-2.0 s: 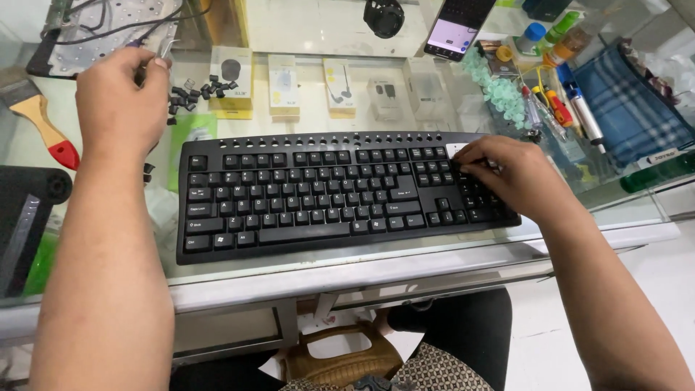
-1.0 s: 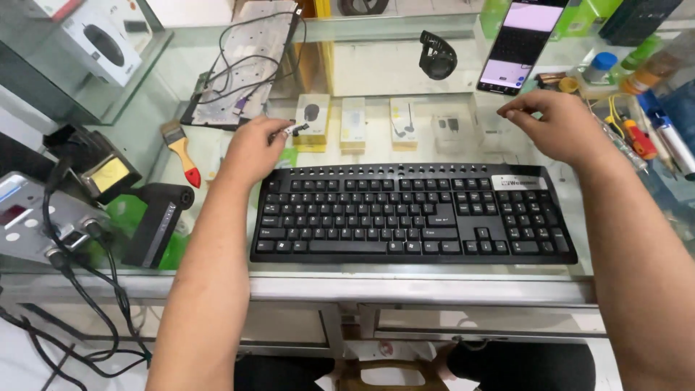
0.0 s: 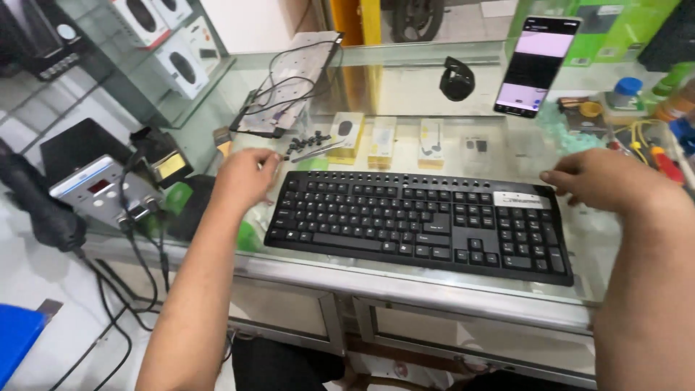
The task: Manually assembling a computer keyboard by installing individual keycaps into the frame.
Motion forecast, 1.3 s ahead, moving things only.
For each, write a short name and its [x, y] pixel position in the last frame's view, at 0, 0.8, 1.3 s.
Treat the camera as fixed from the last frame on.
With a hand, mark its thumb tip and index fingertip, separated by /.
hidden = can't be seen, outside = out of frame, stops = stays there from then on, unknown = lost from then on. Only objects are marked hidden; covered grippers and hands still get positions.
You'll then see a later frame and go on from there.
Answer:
black computer keyboard: [418, 225] [406, 177] [399, 167]
left hand: [276, 157]/[281, 165] [257, 196]/[246, 169] [255, 207]/[249, 186]
right hand: [541, 175]/[551, 186] [556, 124]/[560, 121] [563, 103]/[554, 114]

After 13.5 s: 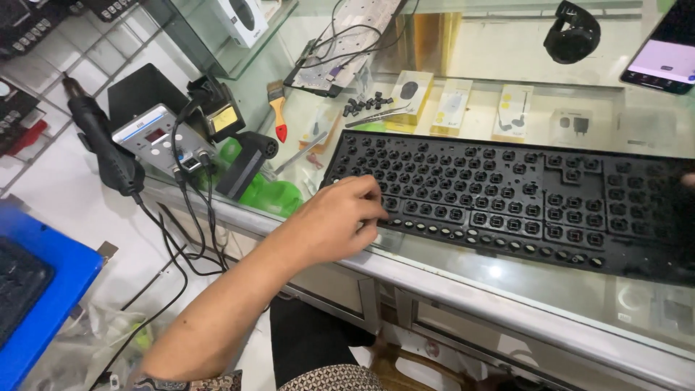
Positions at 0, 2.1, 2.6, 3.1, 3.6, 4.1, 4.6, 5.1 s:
left hand: [372, 218]/[375, 220] [390, 217]/[397, 216] [396, 223]/[387, 228] [356, 109]/[347, 110] [386, 153]/[387, 147] [400, 222]/[407, 220] [342, 119]/[349, 110] [339, 105]/[352, 103]

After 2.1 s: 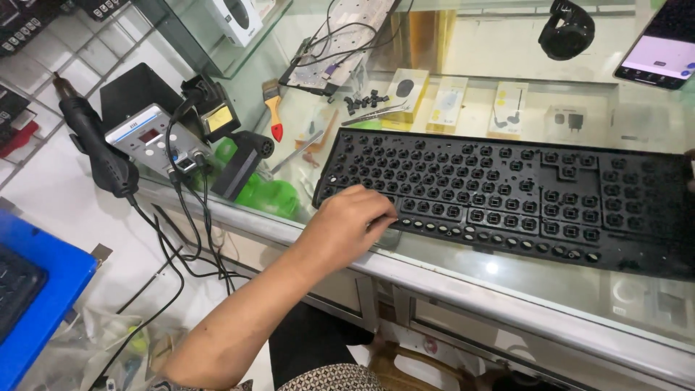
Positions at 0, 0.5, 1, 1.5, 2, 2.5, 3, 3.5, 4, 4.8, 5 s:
left hand: [388, 216]/[394, 216] [393, 223]/[385, 228] [352, 109]/[343, 110] [382, 152]/[384, 146] [397, 222]/[404, 220] [338, 119]/[345, 110] [335, 105]/[348, 102] [418, 220]/[415, 217] [415, 225]/[412, 223] [348, 100]/[353, 98] [346, 101]/[356, 91]

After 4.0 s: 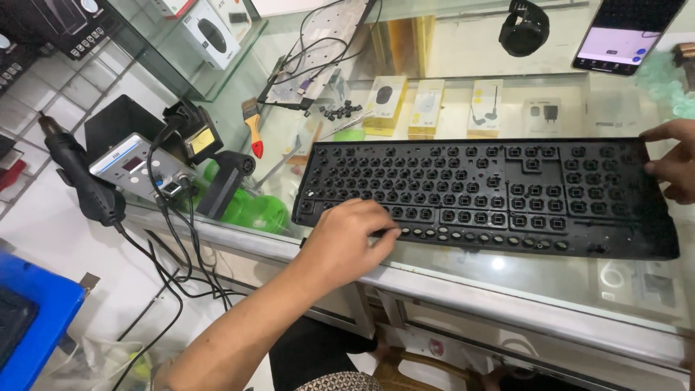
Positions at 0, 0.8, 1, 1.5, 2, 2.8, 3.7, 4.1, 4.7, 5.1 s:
left hand: [396, 232]/[393, 230] [327, 114]/[333, 112] [325, 115]/[335, 105] [323, 115]/[326, 114] [410, 232]/[412, 225] [407, 236]/[411, 231] [295, 120]/[306, 118] [413, 223]/[410, 219] [412, 241]/[418, 239] [314, 116]/[329, 104]

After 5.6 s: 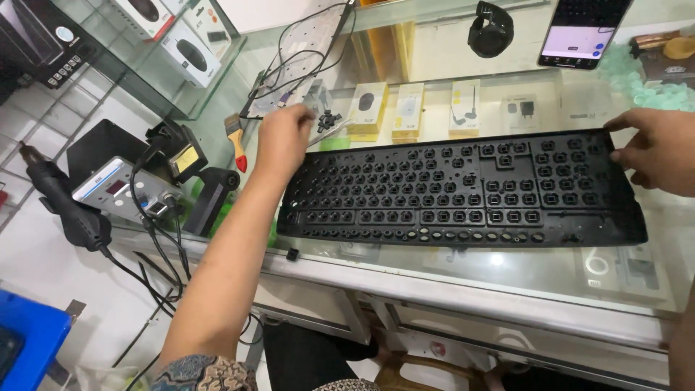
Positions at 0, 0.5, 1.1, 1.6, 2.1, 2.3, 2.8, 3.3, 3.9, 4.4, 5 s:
left hand: [307, 123]/[316, 118] [409, 235]/[414, 232] [413, 241]/[417, 230] [319, 129]/[314, 136] [399, 210]/[401, 204] [426, 247]/[425, 238] [421, 252]/[424, 244] [317, 125]/[325, 117] [316, 126]/[327, 121] [395, 203]/[403, 194] [416, 234]/[425, 229]

